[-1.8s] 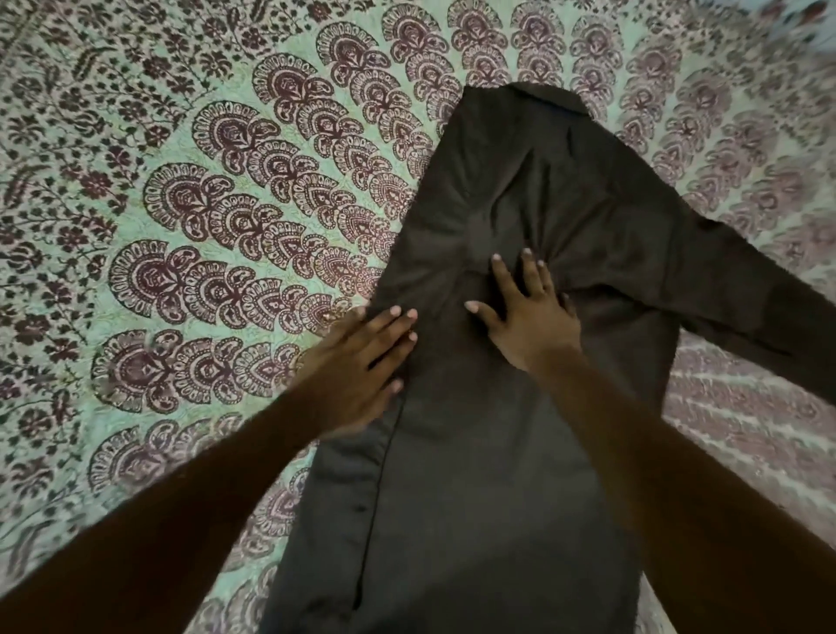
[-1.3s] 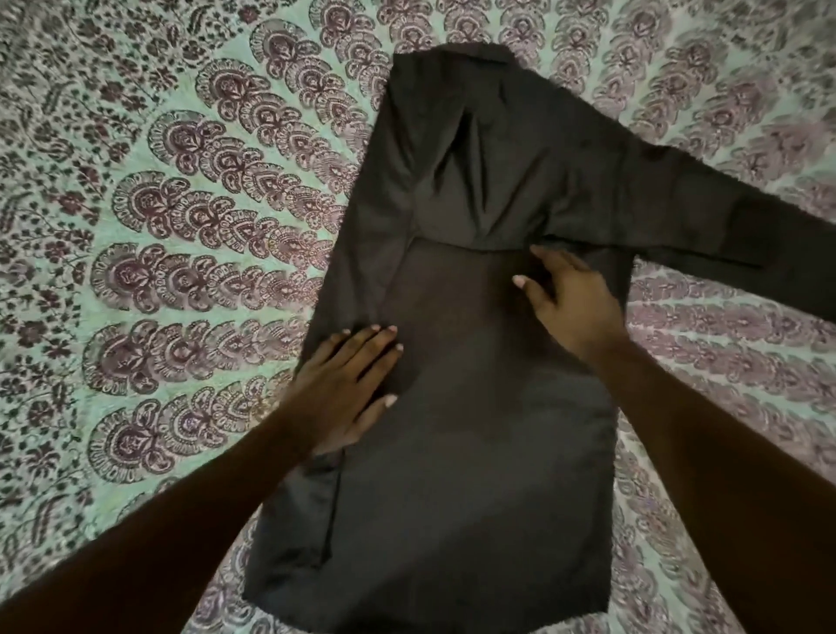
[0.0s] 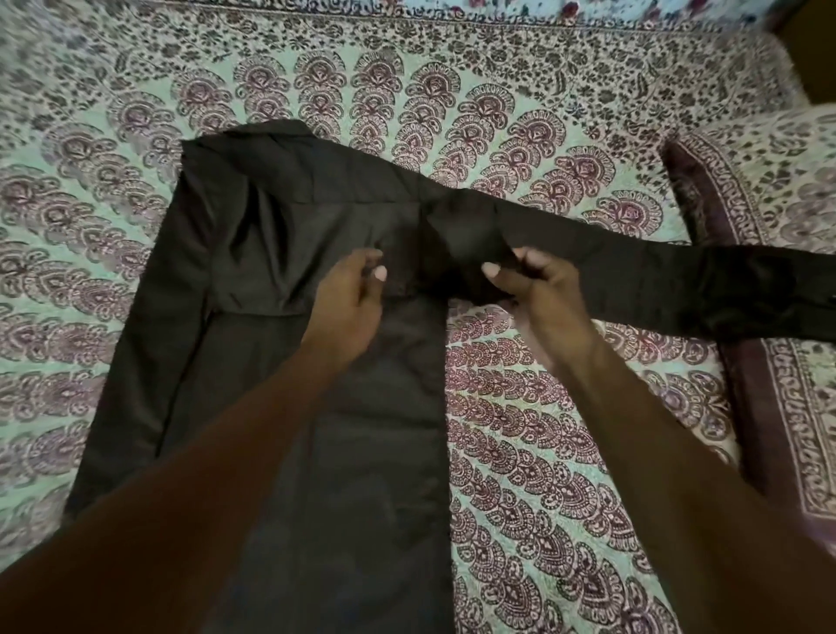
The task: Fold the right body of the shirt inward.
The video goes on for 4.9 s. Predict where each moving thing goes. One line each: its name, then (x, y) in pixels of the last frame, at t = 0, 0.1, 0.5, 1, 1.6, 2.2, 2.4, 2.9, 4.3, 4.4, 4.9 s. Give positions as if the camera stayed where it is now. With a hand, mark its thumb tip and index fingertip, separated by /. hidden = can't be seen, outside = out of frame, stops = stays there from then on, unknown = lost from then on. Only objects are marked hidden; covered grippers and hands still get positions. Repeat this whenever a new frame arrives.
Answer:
dark brown long-sleeved shirt: (307, 392) (298, 395) (237, 428) (224, 425) (218, 421) (247, 410) (247, 410) (265, 399) (322, 386) stops
left hand: (383, 268)/(381, 259) (339, 245)/(359, 259) (182, 396)/(168, 357) (122, 513)/(129, 466) outside/(122, 541) outside/(106, 535) outside/(99, 537) (88, 603)/(79, 564) (164, 427)/(137, 376) (170, 384)/(141, 331) (181, 382)/(158, 331)
right hand: (483, 275)/(488, 269) (437, 298)/(439, 289) (190, 509)/(169, 503) outside outside (167, 569)/(147, 497) (184, 443)/(181, 381) (179, 386)/(165, 380) (187, 351)/(175, 311) (204, 342)/(181, 308) (212, 305)/(208, 253)

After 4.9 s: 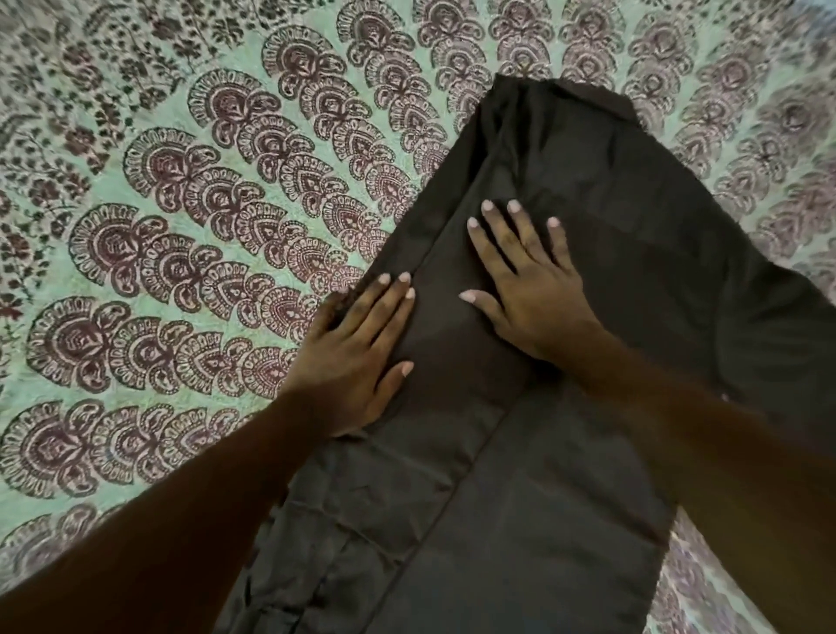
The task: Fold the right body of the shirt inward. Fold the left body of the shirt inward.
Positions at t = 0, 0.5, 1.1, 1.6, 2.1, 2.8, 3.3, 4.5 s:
dark brown long-sleeved shirt: (522, 418) (522, 418) (522, 418) (522, 418) (522, 418) (522, 418) (522, 418) (548, 410)
left hand: (404, 356)/(401, 289) (403, 357)/(400, 288) (403, 356)/(400, 289) (407, 357)/(402, 289) (378, 437)/(396, 391) (339, 561)/(383, 436) (701, 529)/(754, 454) outside
right hand: (467, 286)/(481, 223) (466, 206)/(463, 151) (442, 298)/(441, 228) (441, 343)/(454, 276) (418, 425)/(449, 368) (359, 617)/(400, 537) (835, 578)/(832, 549) outside

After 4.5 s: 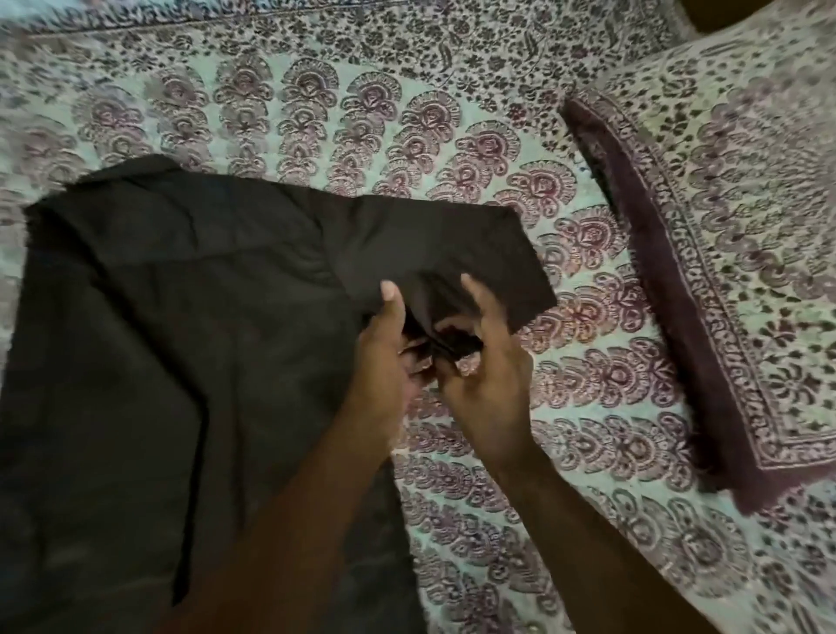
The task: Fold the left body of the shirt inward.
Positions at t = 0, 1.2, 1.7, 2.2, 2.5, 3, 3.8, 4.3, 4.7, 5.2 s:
dark brown long-sleeved shirt: (209, 444) (215, 408) (210, 436) stops
left hand: (405, 289)/(437, 302) outside outside (85, 309)/(72, 262) (174, 312)/(177, 268) (203, 355)/(218, 301) outside outside outside outside
right hand: (443, 357)/(470, 282) (164, 321)/(186, 277) (150, 319)/(171, 272) (200, 328)/(224, 285) (259, 340)/(289, 301) (256, 495)/(290, 435) outside outside (298, 569)/(285, 491) (300, 537)/(288, 452)

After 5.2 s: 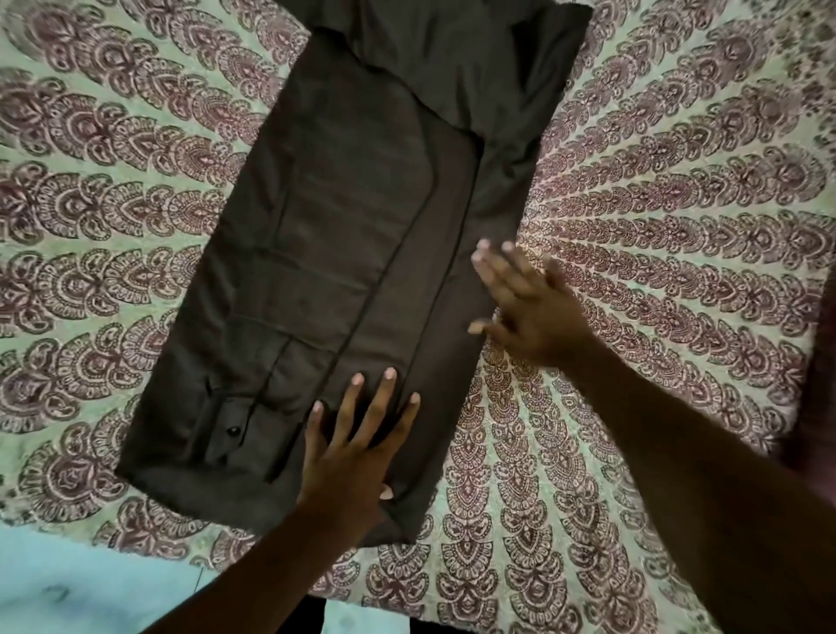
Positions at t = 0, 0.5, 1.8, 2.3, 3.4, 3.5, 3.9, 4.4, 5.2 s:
dark brown long-sleeved shirt: (372, 229) (372, 229) (361, 235) (365, 226) (374, 207) (374, 207) (369, 211) (376, 217) (376, 217)
left hand: (384, 520)/(405, 404) (470, 306)/(471, 260) (472, 279)/(477, 230) stops
right hand: (472, 320)/(480, 258) (496, 257)/(501, 206) (538, 7)/(515, 6) (546, 17)/outside (549, 107)/(582, 93) (573, 97)/(592, 94) (541, 73)/(559, 75) (493, 119)/(517, 74) (534, 55)/(557, 15)

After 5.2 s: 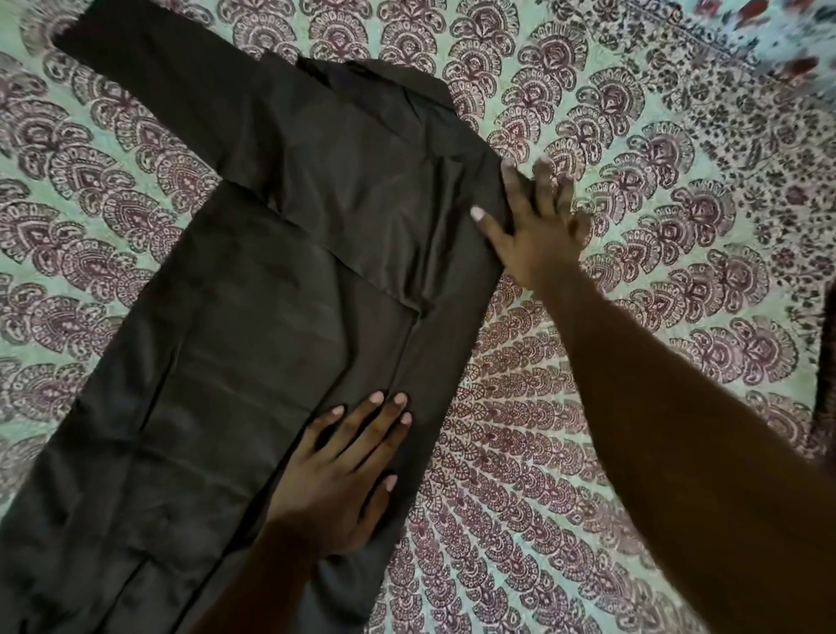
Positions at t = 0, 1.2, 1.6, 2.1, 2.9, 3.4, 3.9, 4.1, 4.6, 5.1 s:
dark brown long-sleeved shirt: (274, 379) (274, 379) (274, 379) (274, 379) (274, 379) (321, 383) (314, 380) (300, 375) (291, 390) (289, 400)
left hand: (385, 473)/(399, 414) outside outside/(307, 626) outside (206, 264)/(212, 219) (135, 76)/(112, 23) (149, 72)/(132, 56) (166, 96)/(156, 59) (277, 525)/(301, 504) outside
right hand: (478, 213)/(508, 169) outside/(364, 589) outside outside (298, 314)/(321, 293) (255, 213)/(297, 203) (270, 212)/(299, 196) (285, 206)/(301, 193) (362, 455)/(372, 439) (307, 617)/(310, 611)

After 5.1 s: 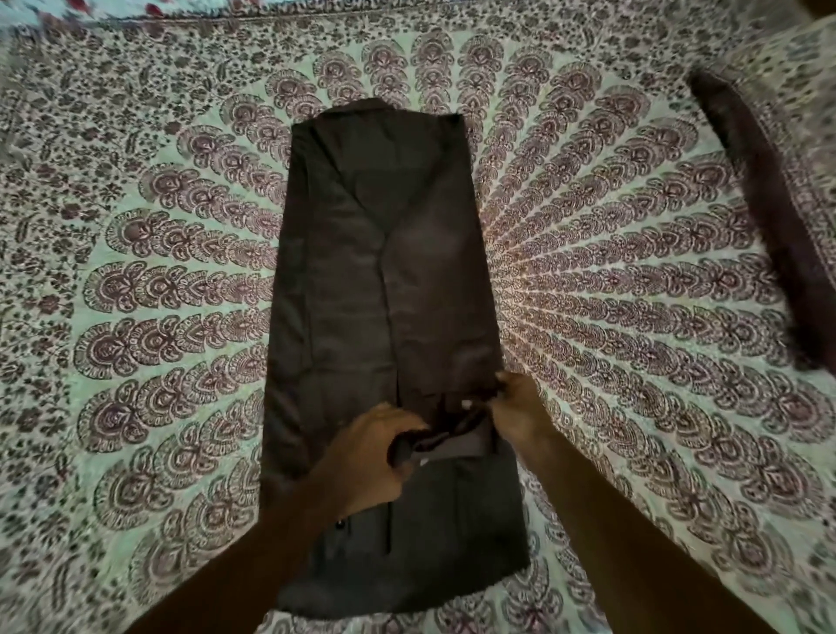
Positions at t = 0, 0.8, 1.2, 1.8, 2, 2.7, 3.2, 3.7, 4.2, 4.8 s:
left hand: (403, 459)/(425, 431) (395, 525)/(412, 499) (425, 534)/(414, 491) (416, 320)/(408, 297) (409, 285)/(392, 256) (414, 271)/(402, 238) (408, 281)/(396, 246) stops
right hand: (470, 415)/(467, 395) (460, 472)/(476, 409) (465, 439)/(486, 396) (463, 389)/(456, 355) (462, 349)/(459, 326) (460, 299)/(453, 272) (426, 184)/(445, 175) (433, 124)/(446, 117) (426, 117)/(442, 110) (425, 110)/(445, 121)

